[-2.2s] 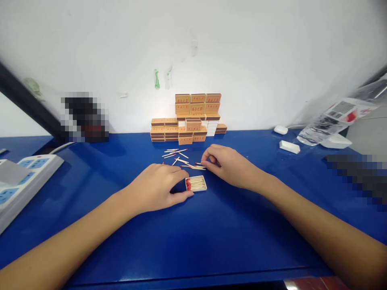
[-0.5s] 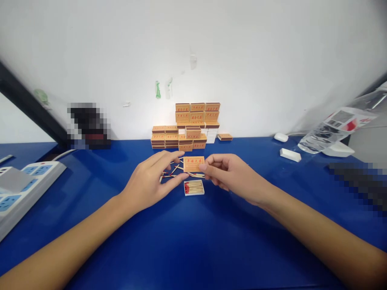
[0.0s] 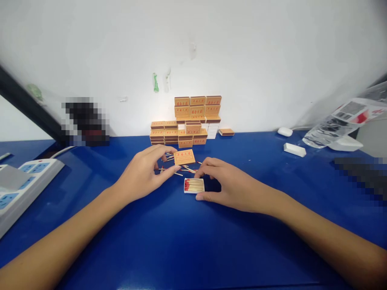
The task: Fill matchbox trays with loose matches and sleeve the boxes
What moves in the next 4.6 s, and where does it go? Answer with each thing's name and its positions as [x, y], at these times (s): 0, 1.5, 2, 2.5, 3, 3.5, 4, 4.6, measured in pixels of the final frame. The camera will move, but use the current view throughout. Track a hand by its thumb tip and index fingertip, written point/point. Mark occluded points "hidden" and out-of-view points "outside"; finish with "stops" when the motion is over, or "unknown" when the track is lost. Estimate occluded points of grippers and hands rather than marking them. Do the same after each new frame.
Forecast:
white tray filled with matches: [194, 185] [204, 158] [207, 158] [208, 161] [208, 163] [207, 153] hidden hidden
orange matchbox sleeve: [184, 157] [185, 159] [188, 161] [191, 163] [193, 163] [193, 157] [189, 162] [167, 125]
left hand: [178, 168]/[176, 153] [181, 170]/[180, 154] [185, 172]/[181, 156] [188, 173]/[184, 157] [192, 173]/[189, 156] [194, 170]/[188, 153] [191, 169]/[185, 148] [165, 131]/[164, 121]
right hand: [198, 199]/[196, 183] [204, 165]/[204, 154] [201, 156]/[202, 156] [201, 159]/[202, 156] [204, 153]/[201, 163] [222, 149]/[202, 144] [207, 162]/[190, 148] [219, 139]/[206, 143]

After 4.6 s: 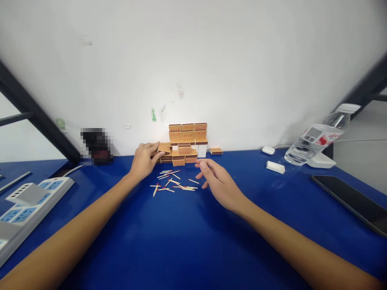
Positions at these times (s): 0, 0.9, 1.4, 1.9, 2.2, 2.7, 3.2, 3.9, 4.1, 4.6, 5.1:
white matchbox tray: [276, 168] [274, 168] [192, 210] [190, 211] [188, 205] [189, 203] [188, 203] [189, 205] [188, 204] [191, 213] [185, 199]
small bunch of matches: [189, 188] [189, 188] [189, 188] [187, 188] [196, 188] [189, 205] [190, 207] hidden hidden hidden hidden
red-tipped wooden match: hidden hidden hidden hidden [181, 187] [181, 187] [181, 187] [181, 187] [181, 187] [177, 186] [183, 195]
left hand: [162, 153]/[162, 143] [166, 178]/[169, 175] [189, 221]/[187, 196] [184, 222]/[181, 208] [184, 214]/[180, 204] [185, 210]/[182, 200] [185, 211]/[181, 200] [186, 216]/[180, 201] [182, 213]/[178, 203] [182, 222]/[178, 213] [178, 208]/[174, 200]
right hand: [201, 162]/[194, 163] [267, 164]/[269, 157] [194, 217]/[190, 206] [190, 189]/[194, 191] [199, 188]/[204, 192] [196, 201]/[196, 204] [197, 199]/[199, 201] [194, 183]/[196, 183] [195, 181]/[198, 185] [183, 187]/[184, 185] [190, 192]/[194, 197]

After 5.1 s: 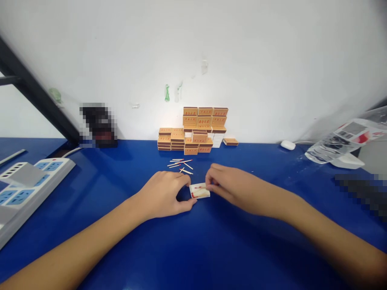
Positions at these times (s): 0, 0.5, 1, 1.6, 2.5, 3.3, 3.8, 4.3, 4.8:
white matchbox tray: [200, 191] [201, 196] [200, 194] [199, 196] [201, 201] [201, 200] [199, 198] [194, 190] [195, 192]
red-tipped wooden match: hidden hidden hidden hidden [184, 161] [185, 163] [195, 168] [192, 168] hidden
left hand: [193, 200]/[187, 191] [194, 205]/[187, 196] [193, 202]/[187, 194] [192, 204]/[186, 196] [192, 208]/[187, 199] [192, 208]/[185, 199] [191, 205]/[183, 198] [188, 199]/[182, 191] [188, 197]/[182, 191]
right hand: [208, 184]/[211, 190] [191, 170]/[194, 172] [197, 173]/[200, 176] [193, 177]/[193, 178] [191, 167]/[195, 169] [189, 164]/[190, 163] [200, 166]/[196, 168] [194, 168]/[199, 172] [191, 181]/[193, 184]

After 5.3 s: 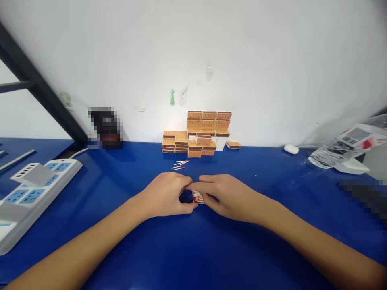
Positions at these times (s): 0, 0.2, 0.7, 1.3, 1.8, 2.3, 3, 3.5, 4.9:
white matchbox tray: [200, 197] [201, 197] [200, 197] [201, 198] [201, 199] [203, 200] [201, 197] [198, 200] [209, 217]
left hand: [195, 204]/[184, 197] [195, 206]/[188, 197] [194, 206]/[189, 196] [194, 207]/[189, 198] [194, 206]/[189, 198] [194, 207]/[190, 199] [189, 193]/[194, 185] [198, 208]/[187, 197] [206, 231]/[194, 214]
right hand: [202, 195]/[193, 199] [205, 192]/[194, 197] [214, 199]/[211, 204] [209, 194]/[212, 202] [209, 199]/[210, 206] [210, 196]/[211, 204] [210, 188]/[209, 191] [207, 194]/[209, 203] [191, 164]/[190, 166]

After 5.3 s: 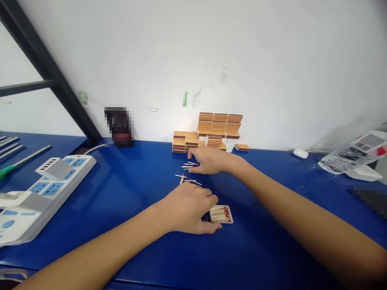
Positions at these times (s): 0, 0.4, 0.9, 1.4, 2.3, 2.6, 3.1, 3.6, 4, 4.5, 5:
white matchbox tray: [221, 214] [220, 212] [218, 207] [215, 198] [214, 199] [215, 198] [213, 199] [213, 199] [213, 199] [227, 220] [218, 203]
small bunch of matches: [189, 165] [193, 166] [194, 171] [217, 196] hidden hidden hidden hidden hidden hidden hidden
red-tipped wooden match: hidden hidden hidden [199, 160] [199, 160] [199, 160] [199, 160] [199, 160] [199, 160] [198, 159] [210, 176]
left hand: [219, 227]/[206, 211] [218, 224]/[205, 210] [218, 219]/[204, 206] [215, 208]/[202, 197] [214, 207]/[204, 196] [214, 208]/[204, 197] [214, 207]/[202, 197] [214, 208]/[201, 198] [214, 208]/[201, 198] [225, 231]/[212, 215] [219, 214]/[206, 203]
right hand: [190, 170]/[189, 161] [196, 173]/[199, 175] [203, 177]/[204, 178] [224, 198]/[227, 197] [228, 197]/[230, 196] [225, 195]/[228, 198] [224, 200]/[226, 204] [223, 204]/[231, 210] [228, 206]/[231, 211] [202, 161]/[202, 159] [216, 179]/[219, 182]

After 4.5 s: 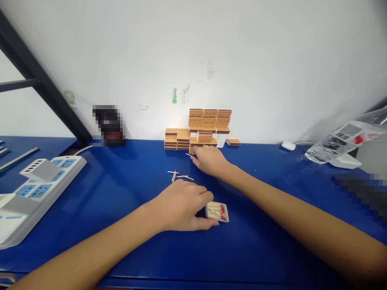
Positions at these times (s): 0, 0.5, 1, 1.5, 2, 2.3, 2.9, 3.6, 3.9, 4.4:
white matchbox tray: [217, 212] [209, 196] [209, 197] [219, 210] [218, 211] [214, 204] [218, 204] [216, 204] [214, 207] [216, 199]
red-tipped wooden match: [190, 155] [200, 171] hidden hidden hidden hidden hidden hidden hidden hidden
red-tipped wooden match: [183, 176] [183, 176] [183, 176] [183, 176] [180, 177] [180, 177] [219, 184] hidden hidden hidden
left hand: [215, 222]/[203, 208] [210, 207]/[198, 197] [208, 207]/[196, 197] [217, 226]/[202, 211] [216, 224]/[201, 210] [216, 221]/[200, 205] [216, 215]/[202, 212] [209, 205]/[200, 203] [218, 210]/[202, 202] [223, 216]/[206, 200]
right hand: [194, 157]/[194, 155] [206, 173]/[209, 176] [206, 187]/[202, 180] [194, 179]/[193, 179] [187, 176]/[188, 176] [183, 177]/[185, 177] [222, 185]/[228, 191] [222, 202]/[232, 209] [222, 201]/[235, 212] [175, 170]/[174, 169]

